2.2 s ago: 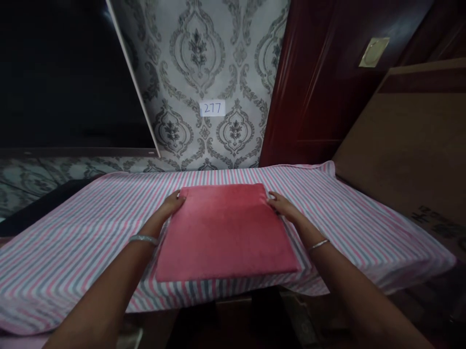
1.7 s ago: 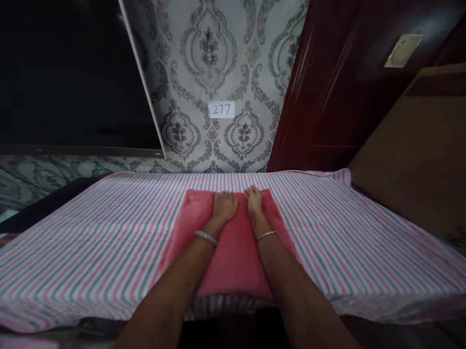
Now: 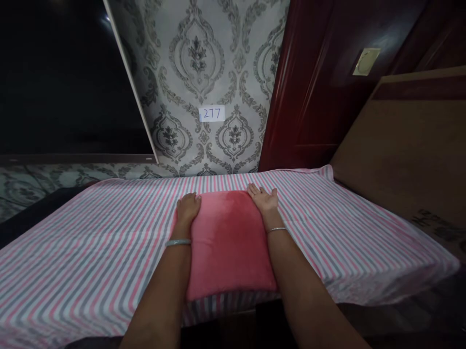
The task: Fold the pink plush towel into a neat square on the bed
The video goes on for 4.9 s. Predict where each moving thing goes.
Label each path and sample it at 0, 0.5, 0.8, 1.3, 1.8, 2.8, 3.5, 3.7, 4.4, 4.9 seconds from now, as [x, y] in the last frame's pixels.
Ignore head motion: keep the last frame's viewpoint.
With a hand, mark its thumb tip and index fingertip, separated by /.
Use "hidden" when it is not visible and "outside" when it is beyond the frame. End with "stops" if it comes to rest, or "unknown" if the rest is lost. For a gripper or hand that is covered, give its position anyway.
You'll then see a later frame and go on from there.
left hand: [199, 197]/[197, 193] [193, 196]/[193, 191] [190, 195]/[190, 189] [203, 181]/[204, 175] [193, 190]/[198, 187] [190, 190]/[198, 186] [184, 204]/[188, 198] [184, 204]/[188, 200] [187, 203]/[190, 199] [219, 238]/[227, 228]
right hand: [275, 188]/[262, 184] [277, 188]/[261, 186] [277, 188]/[262, 184] [275, 187]/[262, 184] [276, 187]/[262, 184] [279, 189]/[264, 188] [266, 192]/[257, 186] [246, 208]/[231, 206] [288, 215]/[275, 213] [282, 223]/[266, 219]

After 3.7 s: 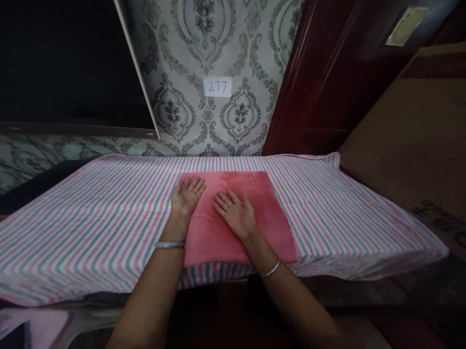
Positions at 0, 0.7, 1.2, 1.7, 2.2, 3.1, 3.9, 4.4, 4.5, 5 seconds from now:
left hand: [184, 180]/[189, 177] [188, 180]/[191, 176] [217, 214]/[226, 206] [152, 218]/[167, 209] [185, 190]/[189, 184] [195, 196]/[196, 192] [190, 173]/[193, 170] [191, 174]/[186, 167] [195, 178]/[192, 172] [187, 180]/[180, 181]
right hand: [245, 188]/[231, 186] [287, 197]/[275, 194] [281, 204]/[264, 199] [282, 205]/[265, 200] [255, 181]/[241, 176] [281, 184]/[272, 179] [271, 171]/[260, 170] [262, 171]/[266, 164] [255, 175]/[258, 168] [253, 177]/[261, 176]

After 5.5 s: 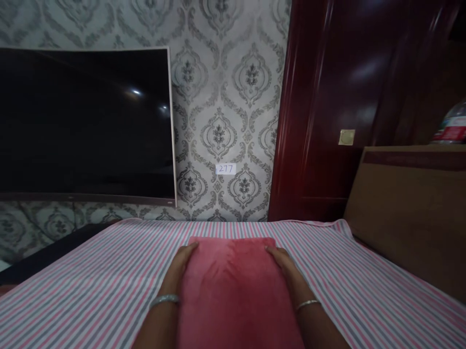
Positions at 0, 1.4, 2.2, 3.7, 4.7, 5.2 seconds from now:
pink plush towel: [234, 293] [237, 270] [236, 280] [239, 283] [246, 285] [249, 286]
left hand: [199, 242]/[197, 248] [177, 298]/[184, 278] [231, 242]/[226, 232] [214, 260]/[209, 247] [201, 261]/[193, 259] [207, 266]/[198, 270]
right hand: [265, 246]/[263, 252] [302, 296]/[297, 276] [244, 233]/[247, 226] [265, 261]/[267, 250] [278, 261]/[286, 262] unknown

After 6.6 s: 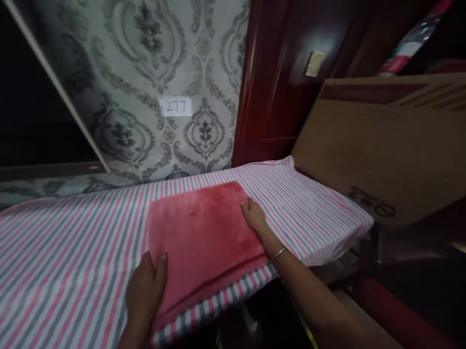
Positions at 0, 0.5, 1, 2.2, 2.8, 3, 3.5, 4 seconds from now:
pink plush towel: [204, 242] [205, 240] [208, 239] [214, 233] [218, 235] stops
right hand: [242, 203]/[246, 198] [242, 203]/[245, 197] [242, 212]/[243, 199] [254, 225]/[257, 211] [231, 249]/[229, 227] [232, 252]/[230, 230] [236, 251]/[233, 230] [255, 263]/[254, 236]

